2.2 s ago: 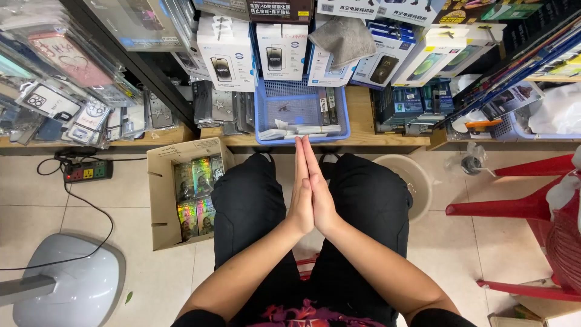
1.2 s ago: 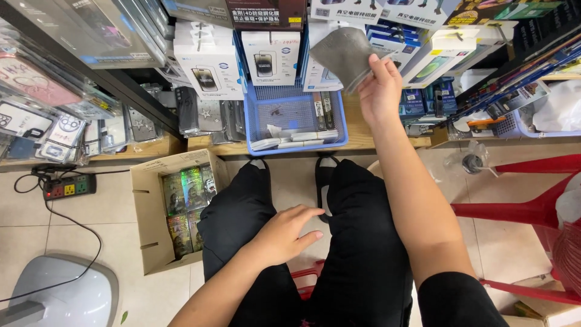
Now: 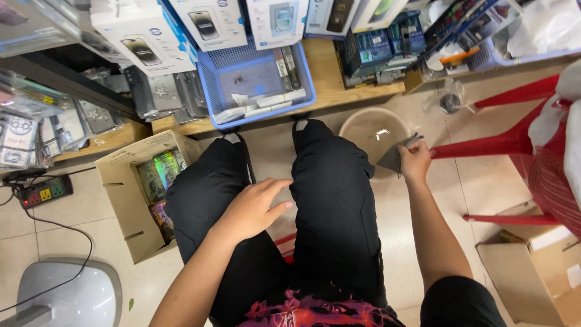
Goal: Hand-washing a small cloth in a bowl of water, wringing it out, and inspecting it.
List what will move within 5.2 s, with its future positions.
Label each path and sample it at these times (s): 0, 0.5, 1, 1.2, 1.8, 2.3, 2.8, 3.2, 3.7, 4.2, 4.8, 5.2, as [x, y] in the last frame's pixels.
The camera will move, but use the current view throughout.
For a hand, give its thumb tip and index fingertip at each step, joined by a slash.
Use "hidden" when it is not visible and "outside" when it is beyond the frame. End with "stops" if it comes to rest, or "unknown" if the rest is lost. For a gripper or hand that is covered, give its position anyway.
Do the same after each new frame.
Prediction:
small gray cloth: [396, 156] [399, 134] [384, 120] [384, 120] [384, 120] [384, 120] [384, 120] [384, 120] [384, 120] [384, 120] [273, 199] [278, 192]
cream plastic bowl: [375, 140] [375, 140] [375, 140] [377, 141] [381, 140] [408, 123] [391, 101] [305, 140] [279, 183] [279, 201] stops
left hand: [289, 204]/[291, 183] [290, 199]/[291, 181] [293, 197]/[294, 179] [292, 197]/[295, 179] [290, 198]/[293, 180] [275, 186]/[275, 176] [225, 174]/[221, 151] [164, 167]/[179, 128] [219, 158]/[212, 138] [226, 164]/[227, 151] [225, 177]/[223, 162] [257, 192]/[254, 188]
right hand: [403, 147]/[410, 148] [393, 145]/[398, 143] [383, 172]/[393, 174] [375, 172]/[375, 178] [382, 173]/[388, 175] [429, 164]/[435, 161] [447, 160]/[462, 154] [370, 184]/[368, 166] [328, 222]/[330, 206] [322, 244]/[321, 230] [267, 201]/[281, 192] [286, 192]/[287, 187]

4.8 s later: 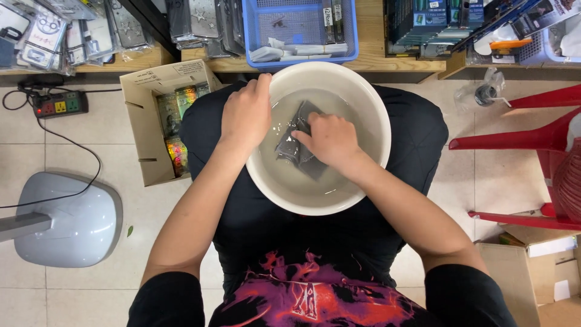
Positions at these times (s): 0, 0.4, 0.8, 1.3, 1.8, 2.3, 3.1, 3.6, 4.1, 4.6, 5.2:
small gray cloth: [301, 141] [307, 137] [308, 144] [306, 148] [309, 144] [308, 144] [309, 142] [310, 133] [315, 150] [320, 129] [315, 142]
left hand: [266, 99]/[268, 82] [290, 128]/[287, 124] [311, 147]/[304, 140] [308, 145]/[306, 143] [296, 144]/[297, 135] [293, 144]/[284, 132] [294, 139]/[279, 122] [307, 111]/[306, 125] [316, 110]/[323, 121] [320, 116]/[330, 130] [316, 105]/[317, 118]
right hand: [301, 136]/[315, 131] [318, 134]/[319, 130] [309, 123]/[315, 130] [307, 135]/[308, 133] [323, 134]/[322, 124] [324, 136]/[336, 133] [335, 133]/[337, 128] [321, 109]/[323, 120] [318, 108]/[308, 122] [330, 100]/[323, 115] [322, 110]/[324, 129]

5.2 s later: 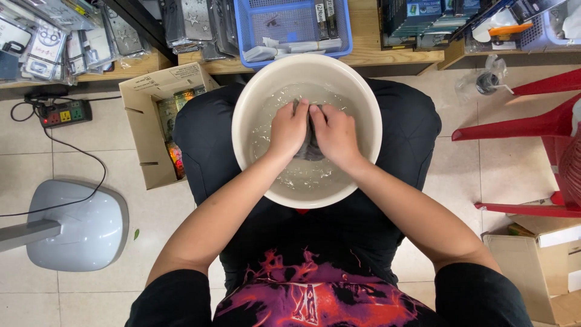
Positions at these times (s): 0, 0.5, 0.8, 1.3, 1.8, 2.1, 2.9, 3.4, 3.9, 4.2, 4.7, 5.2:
small gray cloth: [310, 138] [307, 137] [307, 130] [311, 144] [302, 136] [306, 137] [304, 135] [309, 132] [308, 141] [305, 126] [315, 138] [302, 124]
left hand: [306, 100]/[309, 114] [296, 120]/[289, 120] [301, 94]/[311, 110] [306, 102]/[314, 120] [293, 94]/[300, 112] [299, 94]/[306, 112] [293, 133]/[284, 122] [305, 91]/[315, 110] [298, 95]/[310, 110] [301, 90]/[311, 105] [309, 102]/[316, 122] [294, 122]/[284, 109]
right hand: [313, 105]/[317, 124] [315, 107]/[320, 122] [312, 96]/[307, 113] [312, 100]/[304, 114] [307, 110]/[298, 134] [311, 106]/[302, 124] [316, 124]/[321, 123] [318, 88]/[310, 107] [319, 84]/[312, 103] [309, 103]/[302, 124] [318, 83]/[311, 106] [310, 119]/[321, 110]

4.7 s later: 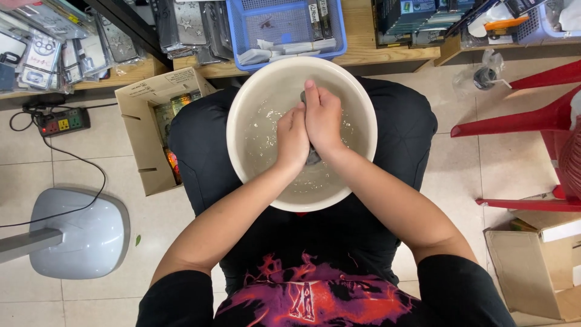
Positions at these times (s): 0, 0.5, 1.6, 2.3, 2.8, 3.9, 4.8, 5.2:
small gray cloth: [310, 141] [297, 126] [309, 133] [298, 120] [298, 119] [308, 117] [291, 122] [299, 121]
left hand: [303, 104]/[310, 125] [289, 125]/[278, 112] [304, 101]/[317, 117] [293, 107]/[278, 108] [284, 106]/[287, 104] [299, 99]/[312, 113] [260, 96]/[270, 108] [279, 125]/[274, 120]
right hand: [312, 86]/[305, 108] [305, 121]/[315, 112] [310, 86]/[305, 103] [301, 105]/[319, 104] [310, 93]/[313, 103] [312, 80]/[304, 95] [285, 100]/[286, 102] [311, 114]/[308, 95]

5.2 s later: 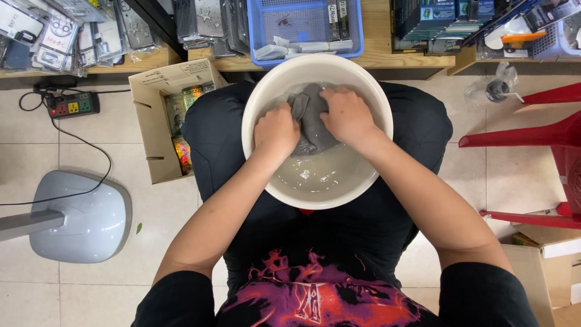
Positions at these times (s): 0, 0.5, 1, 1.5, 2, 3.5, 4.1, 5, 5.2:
left hand: [292, 123]/[287, 118] [283, 122]/[282, 117] [286, 120]/[280, 121] [299, 92]/[309, 107] [300, 87]/[311, 99] [298, 87]/[310, 100] [311, 90]/[325, 107] [304, 96]/[290, 96] [296, 116]/[287, 116]
right hand: [326, 113]/[324, 94] [321, 116]/[329, 110] [322, 122]/[324, 101] [314, 86]/[318, 97] [311, 92]/[305, 109] [308, 100]/[304, 118] [312, 95]/[306, 112] [315, 99]/[323, 107] [321, 114]/[324, 106]

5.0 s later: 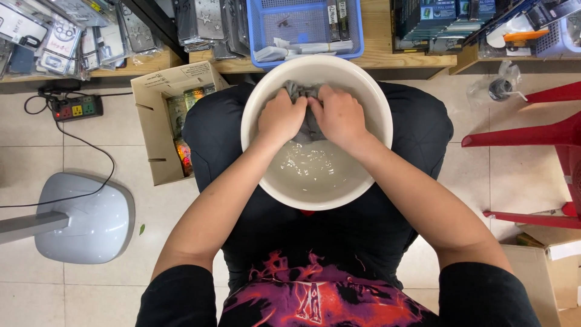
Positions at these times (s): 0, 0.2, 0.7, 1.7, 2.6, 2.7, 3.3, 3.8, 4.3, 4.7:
small gray cloth: [307, 114] [308, 122] [312, 116] [306, 128] [311, 124] [310, 122] [316, 119] [310, 124] stops
left hand: [303, 97]/[289, 97] [296, 117]/[287, 117] [303, 86]/[306, 99] [299, 90]/[305, 104] [292, 131]/[293, 116] [286, 134]/[288, 121] [288, 122]/[293, 92] [294, 116]/[301, 97] [287, 138]/[301, 118] [295, 142]/[299, 112]
right hand: [314, 100]/[322, 108] [320, 115]/[323, 107] [320, 79]/[320, 97] [310, 94]/[315, 110] [327, 110]/[326, 107] [326, 111]/[326, 112] [318, 86]/[314, 88] [317, 115]/[308, 93] [331, 128]/[329, 112] [323, 124]/[323, 123]

